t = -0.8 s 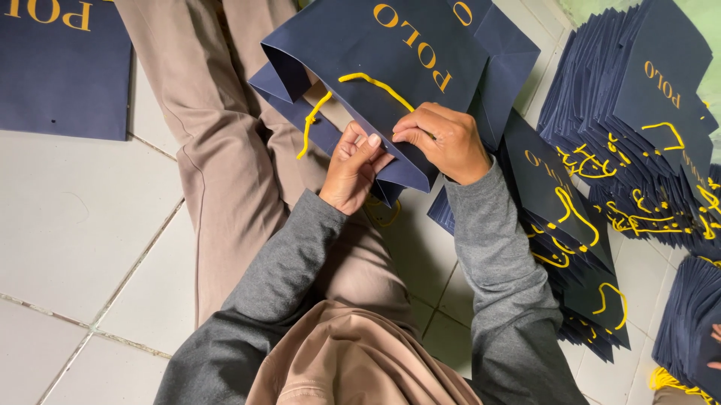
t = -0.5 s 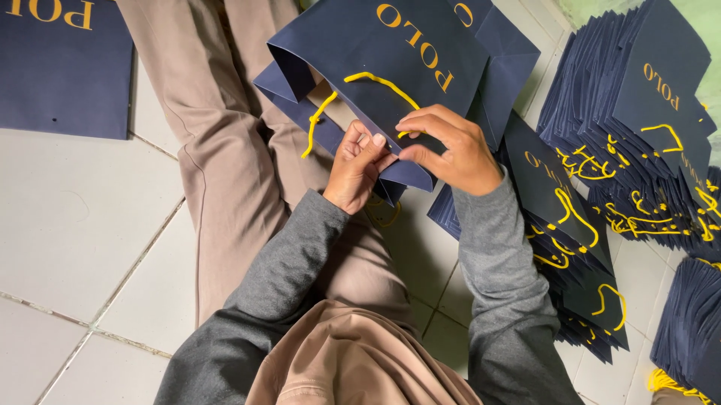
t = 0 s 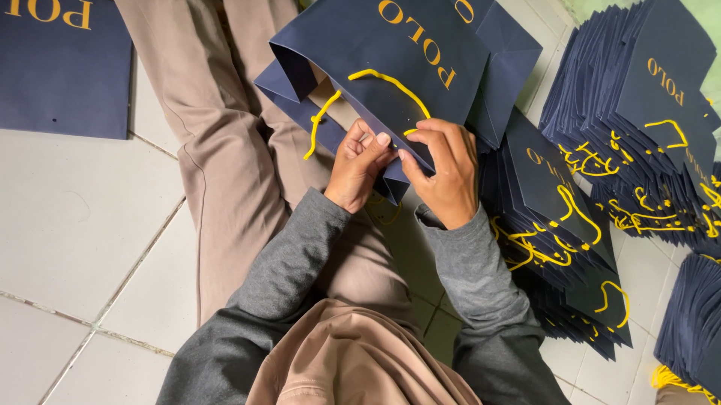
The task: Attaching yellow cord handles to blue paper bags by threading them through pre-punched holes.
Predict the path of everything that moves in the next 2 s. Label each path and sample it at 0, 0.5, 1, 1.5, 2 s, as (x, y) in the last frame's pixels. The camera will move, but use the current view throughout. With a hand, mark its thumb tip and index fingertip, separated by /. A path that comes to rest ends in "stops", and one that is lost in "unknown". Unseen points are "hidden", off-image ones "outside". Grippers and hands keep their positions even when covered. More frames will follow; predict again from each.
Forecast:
navy POLO paper bag: (394, 71) (402, 74) (416, 79) (425, 85) (430, 88)
yellow cord handle: (380, 75) (390, 80) (416, 87) (431, 97) (442, 102)
left hand: (384, 135)/(379, 137) (409, 145)/(407, 120) (435, 150)/(429, 135) (443, 162)/(435, 150) (443, 170)/(439, 156)
right hand: (400, 148)/(409, 137) (420, 151)/(427, 143) (439, 158)/(440, 164) (447, 166)/(450, 168) (458, 166)/(460, 170)

